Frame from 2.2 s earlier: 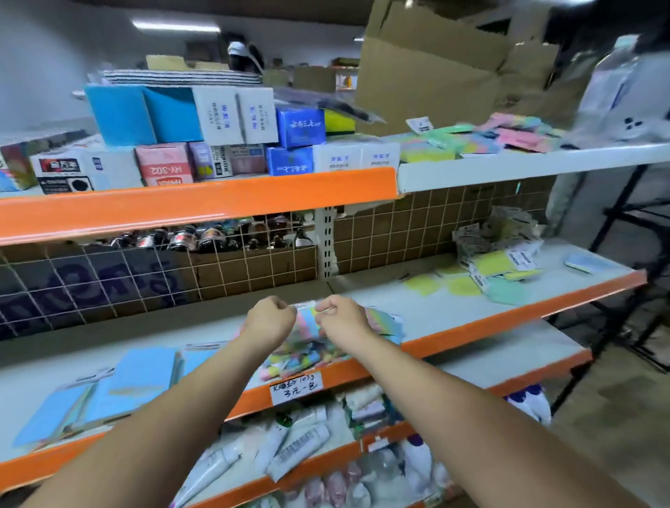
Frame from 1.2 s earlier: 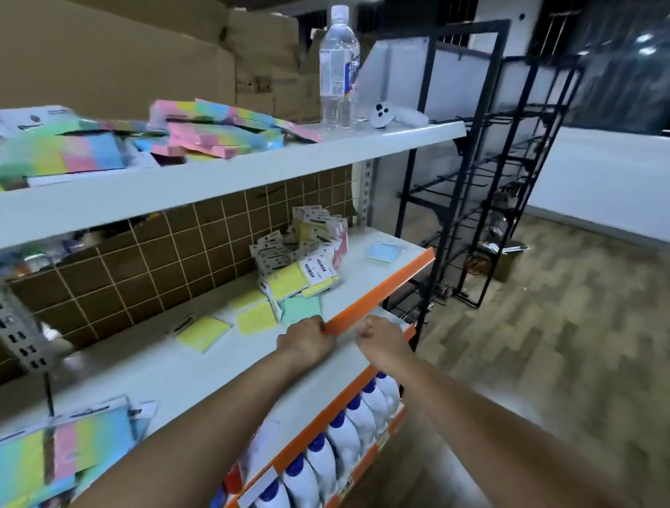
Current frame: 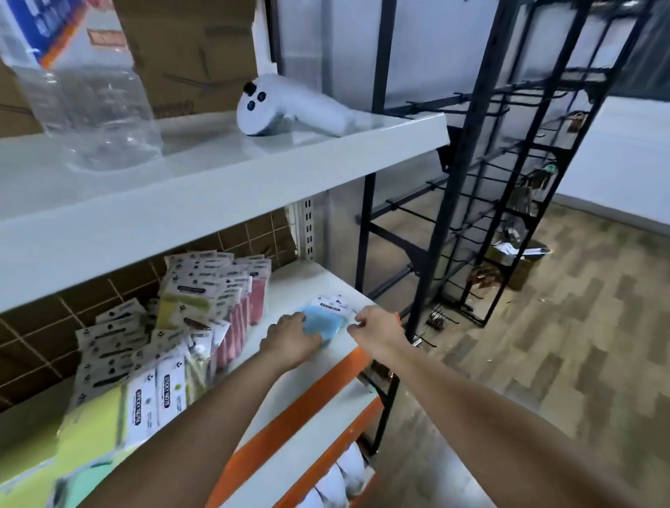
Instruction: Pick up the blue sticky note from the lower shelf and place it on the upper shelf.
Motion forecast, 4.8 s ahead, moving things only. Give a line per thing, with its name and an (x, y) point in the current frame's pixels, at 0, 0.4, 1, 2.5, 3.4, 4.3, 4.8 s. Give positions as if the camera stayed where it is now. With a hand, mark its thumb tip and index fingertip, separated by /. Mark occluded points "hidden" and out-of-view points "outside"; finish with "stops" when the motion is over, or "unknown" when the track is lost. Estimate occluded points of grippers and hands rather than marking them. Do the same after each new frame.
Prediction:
blue sticky note pack: (326, 318) (325, 319) (315, 316) outside hidden hidden hidden
left hand: (324, 336)/(306, 321) (327, 331)/(310, 311) (326, 327)/(300, 315) outside unknown
right hand: (352, 326)/(354, 317) (332, 326)/(347, 313) (324, 325)/(337, 317) outside unknown

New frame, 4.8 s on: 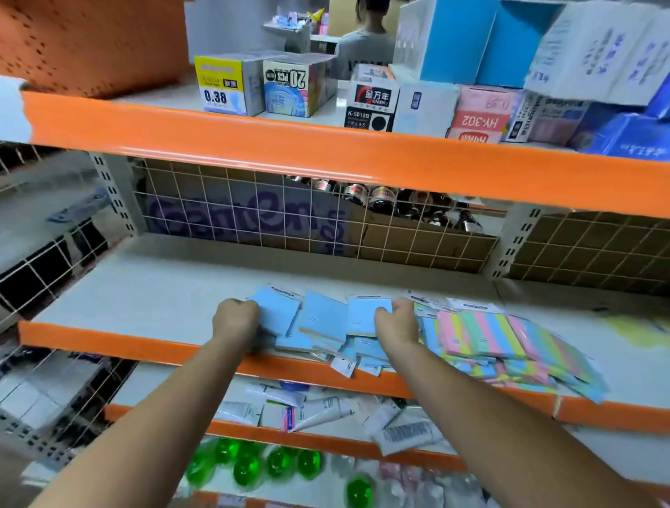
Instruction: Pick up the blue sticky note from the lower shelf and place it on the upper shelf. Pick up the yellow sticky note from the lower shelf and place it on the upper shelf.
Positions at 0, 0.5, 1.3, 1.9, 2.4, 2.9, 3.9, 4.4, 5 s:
blue sticky note pack: (368, 315) (348, 320) (352, 323) (376, 334) (376, 334) (376, 334) hidden hidden hidden
blue sticky note pack: (274, 310) (265, 312) (270, 314) (255, 321) hidden hidden hidden hidden hidden
left hand: (245, 309)/(249, 316) (265, 308)/(257, 309) (266, 290)/(258, 293) (314, 268)/(314, 267) (450, 293)/(449, 296) (631, 340)/(629, 346) (653, 342)/(611, 335) outside/(591, 321) (655, 334)/(612, 328)
right hand: (386, 311)/(395, 299) (359, 313)/(368, 315) (370, 317)/(382, 315) (401, 318)/(395, 314) (504, 326)/(505, 335) outside outside outside outside

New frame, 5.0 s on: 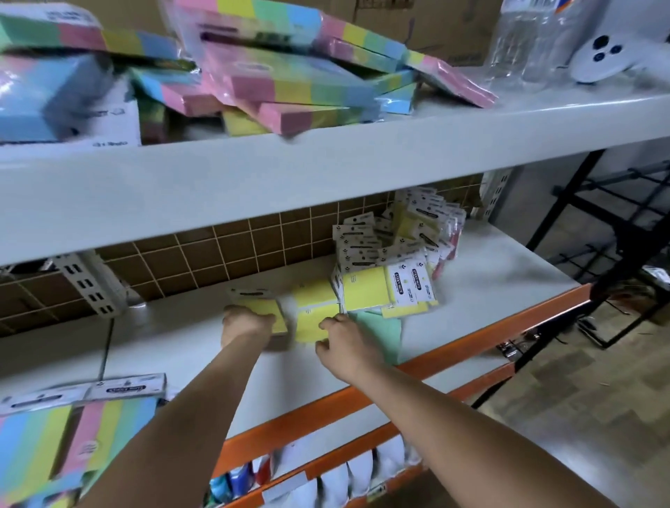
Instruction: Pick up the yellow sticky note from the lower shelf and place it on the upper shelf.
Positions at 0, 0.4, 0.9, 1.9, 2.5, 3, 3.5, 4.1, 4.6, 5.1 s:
yellow sticky note pack: (262, 312) (269, 324) (253, 330) (251, 335) (226, 344) (236, 335) (219, 342) (228, 366) (234, 376) (233, 385)
yellow sticky note pack: (315, 324) (309, 322) (309, 327) (267, 332) (235, 340) hidden hidden (263, 365) (264, 373) (267, 381)
yellow sticky note pack: (314, 293) (314, 293) (314, 293) hidden (305, 320) (253, 333) (241, 338) (286, 348) (299, 355) (298, 369)
left hand: (277, 318)/(248, 322) (256, 331)/(254, 325) (243, 334)/(239, 329) (242, 337)/(244, 329) (216, 342)/(211, 341) (224, 338)/(246, 338) (225, 338)/(233, 337) (239, 362)/(241, 367) (224, 385)/(216, 386) (252, 386)/(216, 386)
right hand: (319, 337)/(321, 321) (308, 296)/(314, 301) (293, 311)/(305, 295) (282, 327)/(283, 316) (291, 333)/(311, 308) (237, 359)/(251, 321) (222, 352)/(233, 331) (277, 367)/(300, 340) (303, 357)/(298, 326) (300, 373)/(299, 344)

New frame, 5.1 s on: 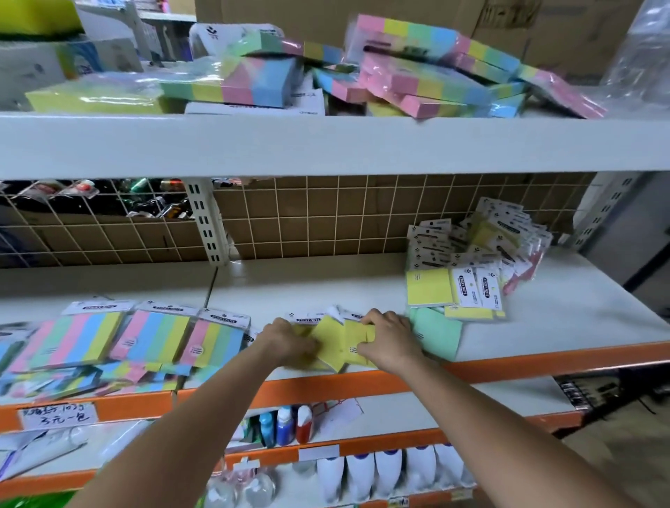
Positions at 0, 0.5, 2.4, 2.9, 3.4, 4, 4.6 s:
yellow sticky note pack: (304, 337) (321, 351) (304, 348) stops
yellow sticky note pack: (438, 287) (438, 287) (489, 279) (491, 281) (484, 271) (472, 287) (487, 297)
yellow sticky note pack: (474, 301) (474, 301) (474, 301) (474, 301) (511, 360) (501, 358) (516, 336)
green sticky note pack: (437, 332) (437, 332) hidden hidden (495, 331) stops
left hand: (318, 343)/(287, 337) (330, 309)/(300, 306) (485, 301)/(475, 254) (491, 304)/(475, 258) (503, 295)/(459, 262) (483, 287)/(458, 280) (496, 298)/(483, 296)
right hand: (359, 344)/(362, 320) (375, 332)/(378, 314) unknown

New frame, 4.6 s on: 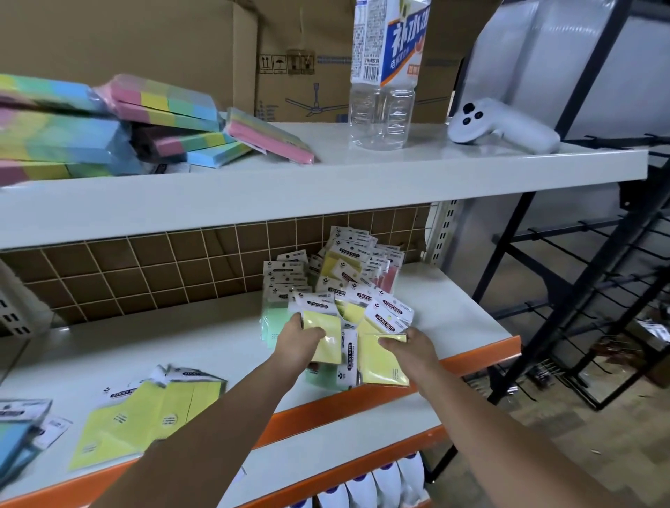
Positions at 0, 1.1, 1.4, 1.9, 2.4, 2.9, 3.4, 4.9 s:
yellow sticky note pack: (319, 331) (330, 334) (341, 332) (340, 328) (204, 343) (91, 420) (115, 411) (169, 409)
yellow sticky note pack: (377, 359) (394, 329) (394, 325) (384, 326) (267, 345) (172, 401) (188, 397) (220, 392)
left hand: (323, 332)/(317, 330) (333, 337)/(337, 332) (373, 342)/(353, 332) (366, 336)/(347, 329) (225, 353)/(220, 339) (117, 411)/(81, 419) (133, 403)/(101, 418) (221, 342)/(187, 338)
right hand: (379, 342)/(384, 334) (407, 315)/(414, 320) (406, 313)/(412, 316) (403, 313)/(409, 319) (300, 321)/(306, 334) (220, 389)/(218, 386) (225, 389)/(229, 370) (280, 344)/(282, 334)

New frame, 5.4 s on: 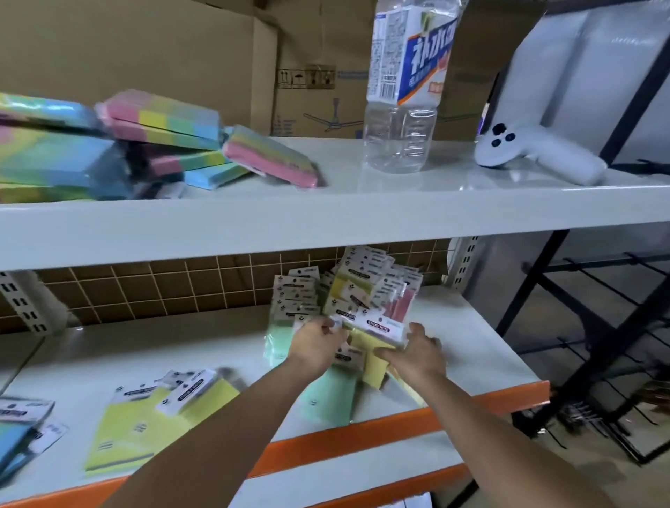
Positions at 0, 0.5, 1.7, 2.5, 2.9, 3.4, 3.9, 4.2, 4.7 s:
yellow sticky note pack: (372, 349) (363, 350) (370, 327) (277, 338) (218, 365) (182, 395) (196, 405) (195, 406) (201, 400)
yellow sticky note pack: hidden hidden (350, 343) (246, 349) (157, 384) (122, 414) (130, 419) (128, 421) (134, 418)
left hand: (344, 328)/(332, 321) (337, 340)/(340, 332) (342, 322)/(346, 330) (256, 338)/(250, 333) (140, 377)/(138, 380) (110, 396)/(86, 426) (121, 402)/(70, 404) (135, 403)/(79, 393) (136, 400)/(88, 394)
right hand: (374, 348)/(404, 331) (355, 327)/(372, 310) (384, 292)/(384, 294) (270, 326)/(279, 331) (209, 351)/(237, 344) (183, 390)/(213, 368) (190, 398)/(210, 381) (188, 405)/(207, 383) (190, 393)/(227, 360)

